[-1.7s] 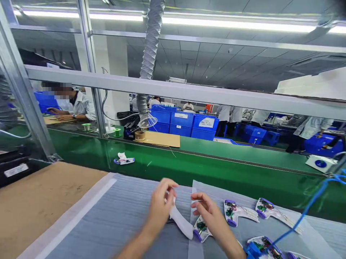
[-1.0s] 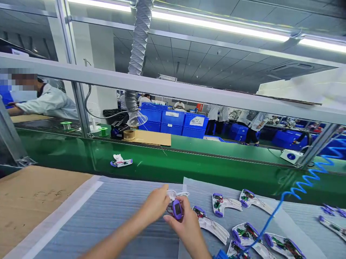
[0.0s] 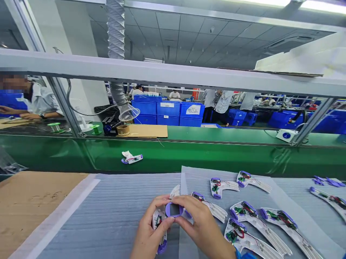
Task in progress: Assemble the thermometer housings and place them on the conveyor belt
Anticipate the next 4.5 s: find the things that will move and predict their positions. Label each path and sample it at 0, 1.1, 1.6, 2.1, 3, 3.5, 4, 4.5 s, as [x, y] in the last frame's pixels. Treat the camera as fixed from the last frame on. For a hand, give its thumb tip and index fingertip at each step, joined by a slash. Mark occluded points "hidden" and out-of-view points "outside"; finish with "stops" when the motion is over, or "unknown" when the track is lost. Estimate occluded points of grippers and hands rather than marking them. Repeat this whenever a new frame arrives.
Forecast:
white thermometer housing with purple display: [167, 216] [172, 215] [166, 202] [173, 204] [176, 206] [178, 217] [194, 217] [295, 193]
white thermometer housing with purple display: [132, 158] [132, 158] [132, 158] [132, 158] [132, 158] [132, 158] [132, 158] [193, 154]
left hand: [172, 214]/[172, 205] [175, 221]/[176, 211] [168, 207]/[170, 201] [178, 207]/[169, 191] [183, 209]/[180, 192] [182, 221]/[182, 202] [204, 231]/[202, 219] [200, 155]/[200, 150]
right hand: [177, 218]/[169, 204] [181, 204]/[180, 212] [173, 211]/[178, 196] [177, 205]/[183, 190] [175, 216]/[178, 196] [177, 238]/[181, 201] [206, 230]/[196, 209] [292, 195]/[290, 199]

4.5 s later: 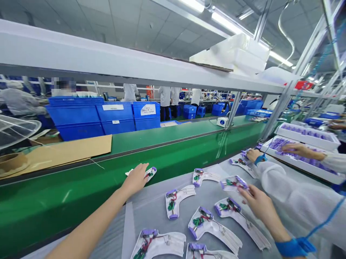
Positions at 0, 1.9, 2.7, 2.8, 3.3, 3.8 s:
white thermometer housing with purple display: [237, 185] [256, 257] stops
left hand: [150, 175]/[150, 167] outside outside outside outside outside

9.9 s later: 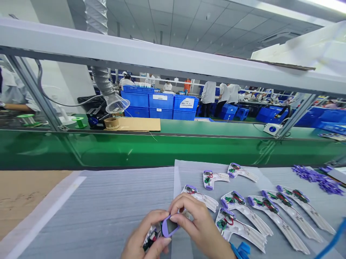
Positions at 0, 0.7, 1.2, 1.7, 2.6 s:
white thermometer housing with purple display: [162, 230] [157, 213] [162, 213] [167, 208] [171, 222]
right hand: [172, 214]/[173, 220] [171, 224]/[175, 202] [164, 223]/[170, 203] [168, 222]/[171, 203] [174, 232]/[178, 202]

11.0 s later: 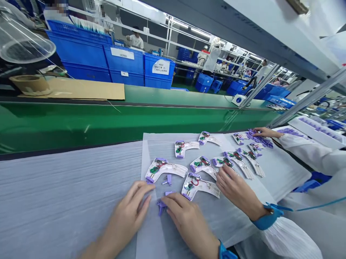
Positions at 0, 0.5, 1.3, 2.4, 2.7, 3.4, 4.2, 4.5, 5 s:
small purple trigger: [169, 194] [169, 193] [191, 220] [201, 184] [201, 184] [201, 184] [200, 188] stops
left hand: [151, 199]/[157, 190] [160, 216]/[168, 206] [193, 212]/[187, 202] [196, 181]/[197, 183] [197, 181]/[195, 186] [194, 181]/[193, 187] [150, 189]/[155, 189] [161, 200]/[172, 203] [177, 191]/[173, 194]
right hand: [172, 211]/[161, 202] [168, 209]/[164, 203] [187, 234]/[185, 214] [202, 190]/[201, 184] [203, 190]/[200, 185] [208, 190]/[201, 183] [168, 197]/[164, 194] [187, 187]/[184, 192] [185, 201]/[184, 195]

